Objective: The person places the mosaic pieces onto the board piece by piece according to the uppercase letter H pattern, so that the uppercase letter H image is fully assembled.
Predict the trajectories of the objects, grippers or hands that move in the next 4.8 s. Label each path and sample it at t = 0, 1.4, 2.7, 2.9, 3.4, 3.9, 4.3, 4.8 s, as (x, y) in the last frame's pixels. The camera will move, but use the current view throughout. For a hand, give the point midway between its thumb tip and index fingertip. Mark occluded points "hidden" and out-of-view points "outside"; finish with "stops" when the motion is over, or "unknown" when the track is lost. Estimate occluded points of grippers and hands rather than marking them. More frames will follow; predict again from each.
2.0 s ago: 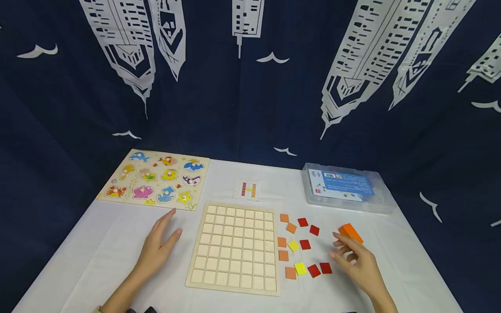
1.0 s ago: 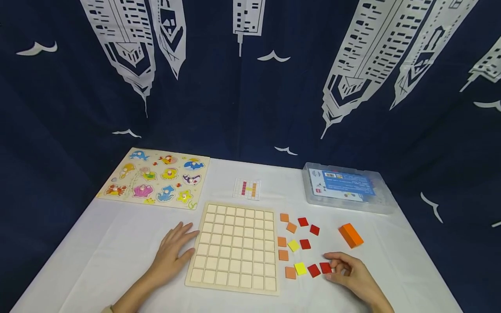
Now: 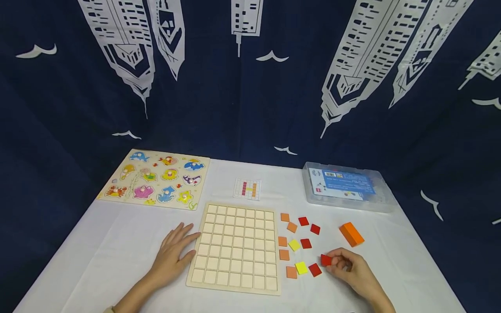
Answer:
red square mosaic tile: (326, 260) (266, 213) (229, 219) stops
right hand: (332, 263) (274, 216) (236, 221) (235, 222) (244, 221) (294, 221) (321, 224) (324, 230)

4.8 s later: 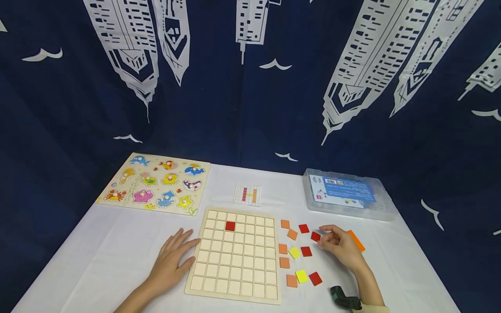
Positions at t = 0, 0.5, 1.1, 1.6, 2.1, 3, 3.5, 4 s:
red square mosaic tile: (315, 237) (315, 237) (315, 238) (316, 237) (317, 231) (299, 215) (272, 212) (238, 221)
right hand: (325, 236) (324, 238) (324, 241) (324, 238) (325, 235) (308, 218) (281, 215) (247, 224)

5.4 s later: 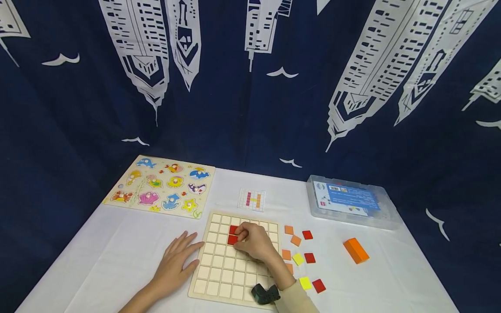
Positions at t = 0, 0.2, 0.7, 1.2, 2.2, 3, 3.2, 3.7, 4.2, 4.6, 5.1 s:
red square mosaic tile: (310, 258) (310, 258) (310, 258) (310, 258) (310, 258) (309, 258) (310, 258) (312, 256) (306, 246) (281, 239) (240, 243)
right hand: (241, 241) (240, 242) (270, 250) (319, 250) (320, 257) (316, 259) (317, 260) (320, 259) (315, 250) (290, 243) (249, 246)

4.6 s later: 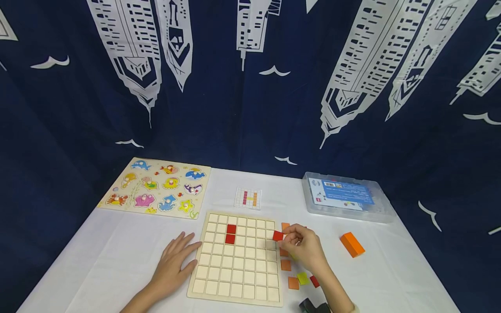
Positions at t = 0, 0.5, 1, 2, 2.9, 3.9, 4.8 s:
red square mosaic tile: (278, 236) (237, 241) (229, 248) stops
right hand: (286, 239) (246, 244) (237, 250) (258, 255) (325, 269) (321, 280) (322, 279)

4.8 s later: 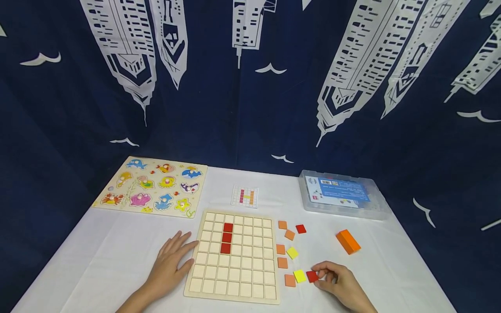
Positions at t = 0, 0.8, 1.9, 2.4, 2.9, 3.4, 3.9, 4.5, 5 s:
red square mosaic tile: (312, 276) (302, 250) (229, 256) (225, 259) stops
right hand: (319, 277) (309, 253) (236, 258) (232, 262) (234, 261) (287, 228) (309, 223) (308, 228) (308, 230)

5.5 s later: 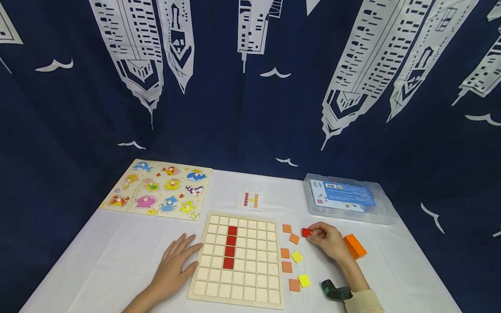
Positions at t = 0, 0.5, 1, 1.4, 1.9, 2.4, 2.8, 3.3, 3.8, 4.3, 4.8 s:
red square mosaic tile: (306, 232) (305, 233) (280, 240) (245, 260) (230, 275) stops
right hand: (315, 234) (314, 235) (287, 243) (254, 263) (237, 277) (235, 278) (234, 278) (254, 270) (301, 248) (304, 253) (302, 257)

